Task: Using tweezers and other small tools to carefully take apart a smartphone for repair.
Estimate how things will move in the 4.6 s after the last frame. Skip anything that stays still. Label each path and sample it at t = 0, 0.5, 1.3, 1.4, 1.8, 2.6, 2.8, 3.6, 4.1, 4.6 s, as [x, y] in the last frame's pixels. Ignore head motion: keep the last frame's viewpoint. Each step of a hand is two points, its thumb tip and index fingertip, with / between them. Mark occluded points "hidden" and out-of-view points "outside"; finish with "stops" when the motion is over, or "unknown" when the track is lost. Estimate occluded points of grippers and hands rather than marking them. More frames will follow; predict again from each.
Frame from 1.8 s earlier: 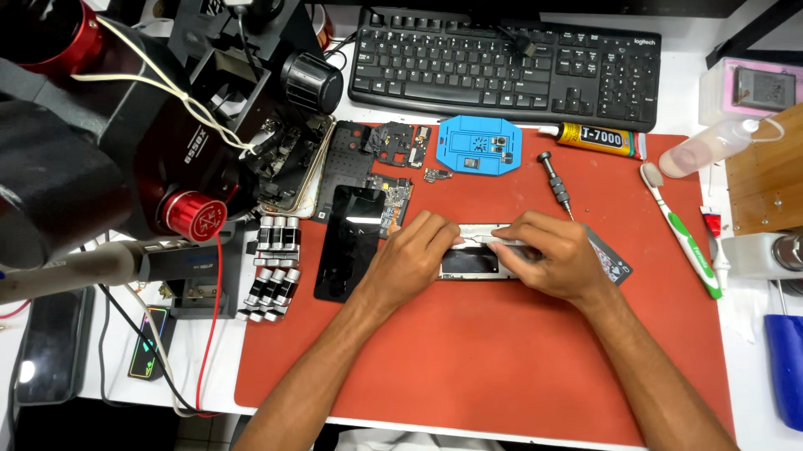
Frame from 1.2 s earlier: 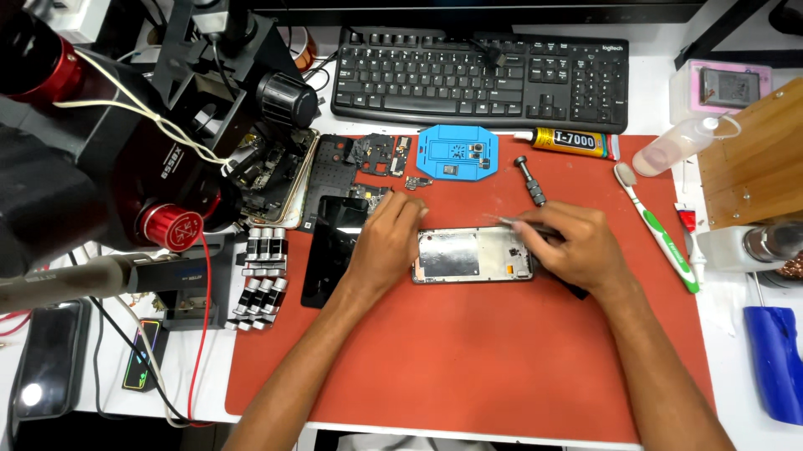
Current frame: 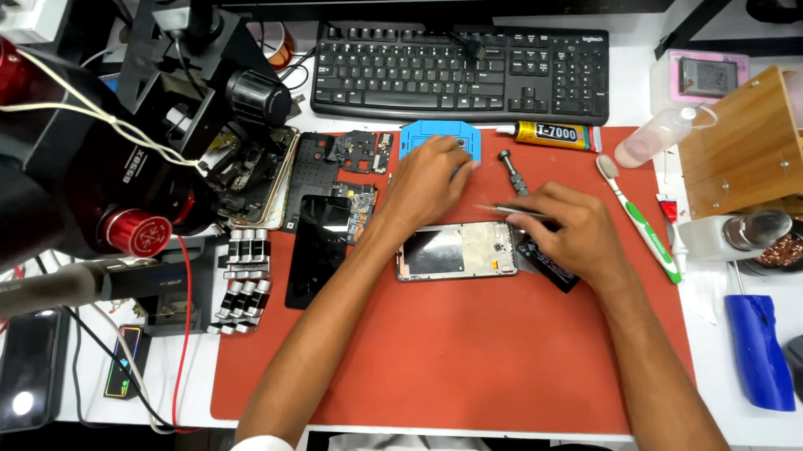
opened smartphone frame: [457, 251] [456, 251] [463, 258] stops
metal tweezers: [524, 214] [483, 233] [483, 236] [484, 237] [473, 237] [469, 235] [465, 236] [459, 237] stops
left hand: [472, 167]/[467, 168] [418, 289]/[409, 222] [425, 290]/[418, 208] [428, 290]/[421, 208] [430, 289]/[425, 217] [431, 292]/[423, 211] [431, 293]/[423, 211] [430, 292]/[419, 207] [430, 291]/[419, 206] [427, 294]/[414, 202]
right hand: [511, 212]/[513, 204] [478, 232]/[480, 232] [473, 233]/[474, 234] [476, 236]/[478, 237] [469, 235]/[473, 241] [464, 238]/[466, 239] [460, 235]/[461, 238] [454, 236]/[456, 242] [459, 231]/[461, 239] [454, 227]/[456, 234]

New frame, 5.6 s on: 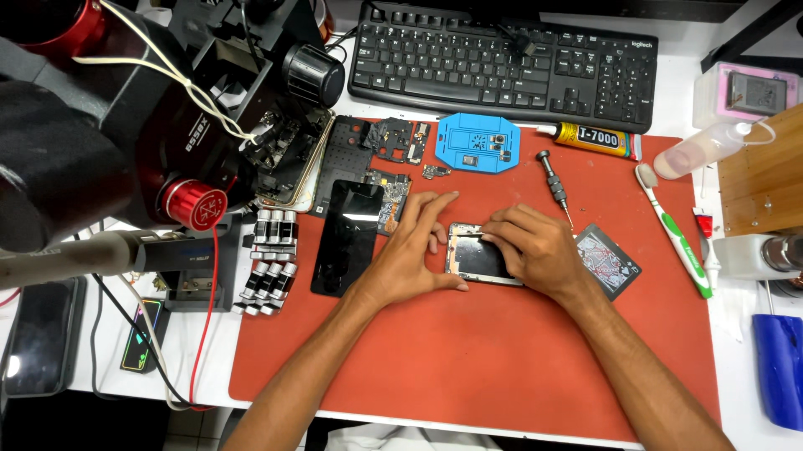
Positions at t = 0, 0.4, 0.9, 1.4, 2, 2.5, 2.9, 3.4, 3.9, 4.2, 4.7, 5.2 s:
left hand: [463, 288]/[454, 196] [462, 289]/[454, 197] [466, 289]/[450, 190] [465, 289]/[448, 189] [464, 289]/[448, 189] [464, 289]/[448, 189] [462, 288]/[449, 192] [463, 285]/[451, 227] stops

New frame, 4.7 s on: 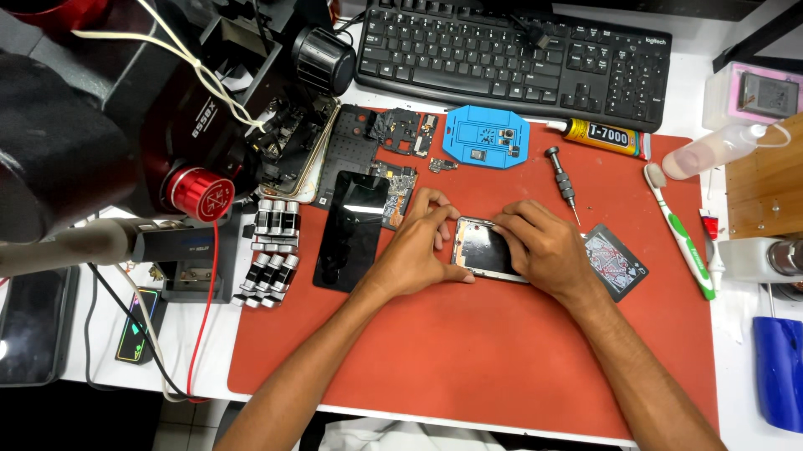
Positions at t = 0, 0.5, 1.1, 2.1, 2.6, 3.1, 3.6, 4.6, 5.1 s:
metal tweezers: [494, 224] [493, 223] [493, 224] [493, 224] [489, 225] [499, 234] [514, 229] [517, 248] [545, 229]
left hand: [469, 282]/[457, 222] [467, 280]/[456, 223] [470, 282]/[457, 223] [470, 283]/[457, 222] [470, 282]/[457, 222] [466, 237]/[474, 223] [452, 218]/[459, 216] [460, 308]/[468, 218] [491, 302]/[453, 248]
right hand: [495, 219]/[496, 225] [500, 223]/[498, 227] [498, 221]/[495, 228] [499, 223]/[499, 228] [494, 225]/[492, 230] [501, 230]/[500, 231] [519, 223]/[512, 223] [502, 248]/[500, 238] [539, 233]/[541, 223]

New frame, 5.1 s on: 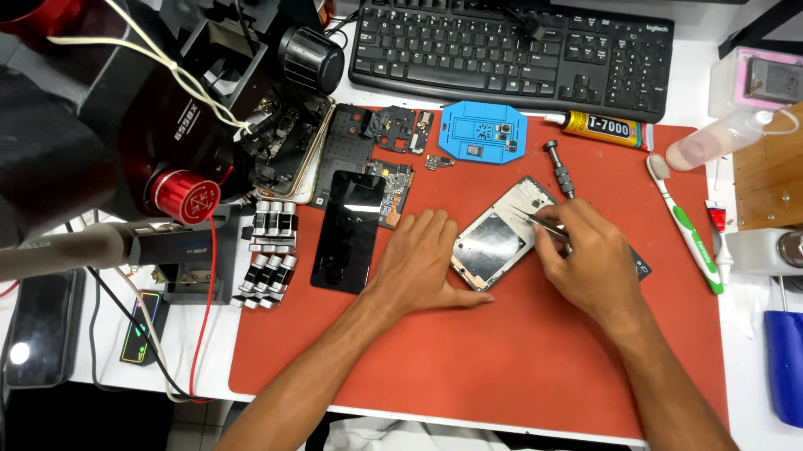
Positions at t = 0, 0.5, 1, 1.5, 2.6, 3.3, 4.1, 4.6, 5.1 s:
metal tweezers: [545, 224] [547, 227] [525, 280] [520, 292] [513, 289] [516, 277] [517, 262] [513, 288] [515, 290]
left hand: [490, 299]/[451, 245] [491, 310]/[461, 276] [459, 290]/[468, 265] [462, 285]/[478, 260] [462, 286]/[474, 263] [463, 283]/[474, 263] [456, 227]/[457, 231] [434, 227]/[457, 204] [455, 287]/[487, 260]
right hand: [539, 228]/[540, 218] [538, 230]/[537, 219] [523, 289]/[522, 281] [510, 299]/[511, 294] [501, 293]/[504, 289] [511, 279]/[510, 277] [518, 267]/[515, 267] [501, 293]/[500, 288] [504, 296]/[501, 294]

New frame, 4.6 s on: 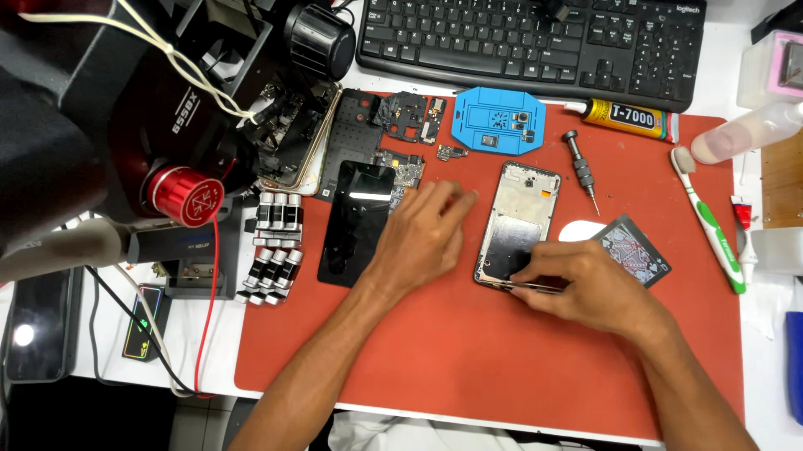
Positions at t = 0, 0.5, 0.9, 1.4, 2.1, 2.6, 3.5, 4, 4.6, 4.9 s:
metal tweezers: [528, 286] [530, 288] [530, 290] [515, 298] [516, 295] [527, 295] [517, 297] [527, 295] [523, 295] [519, 298]
left hand: [447, 222]/[471, 198] [467, 284]/[501, 256] [476, 279]/[497, 257] [478, 282]/[489, 256] [469, 306]/[491, 257] [469, 275]/[491, 255] [477, 269]/[486, 252] stops
right hand: [515, 291]/[515, 286] [519, 294]/[515, 291] [517, 293]/[521, 295] [504, 302]/[514, 300] [502, 299]/[516, 296] [514, 299]/[520, 299] [506, 296]/[511, 296] [516, 298]/[520, 293] [506, 296]/[513, 303] [501, 295]/[509, 301]

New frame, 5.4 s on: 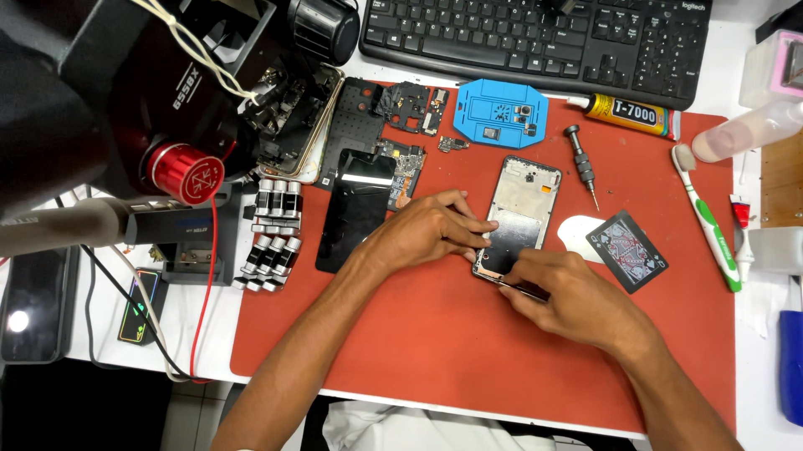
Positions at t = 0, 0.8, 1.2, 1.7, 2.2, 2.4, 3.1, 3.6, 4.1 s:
left hand: [479, 261]/[489, 243] [481, 261]/[489, 245] [480, 261]/[489, 245] [479, 261]/[489, 245] [473, 255]/[485, 244] [476, 257]/[487, 244] [476, 257]/[484, 243] [476, 257]/[484, 243] [474, 243]/[492, 238]

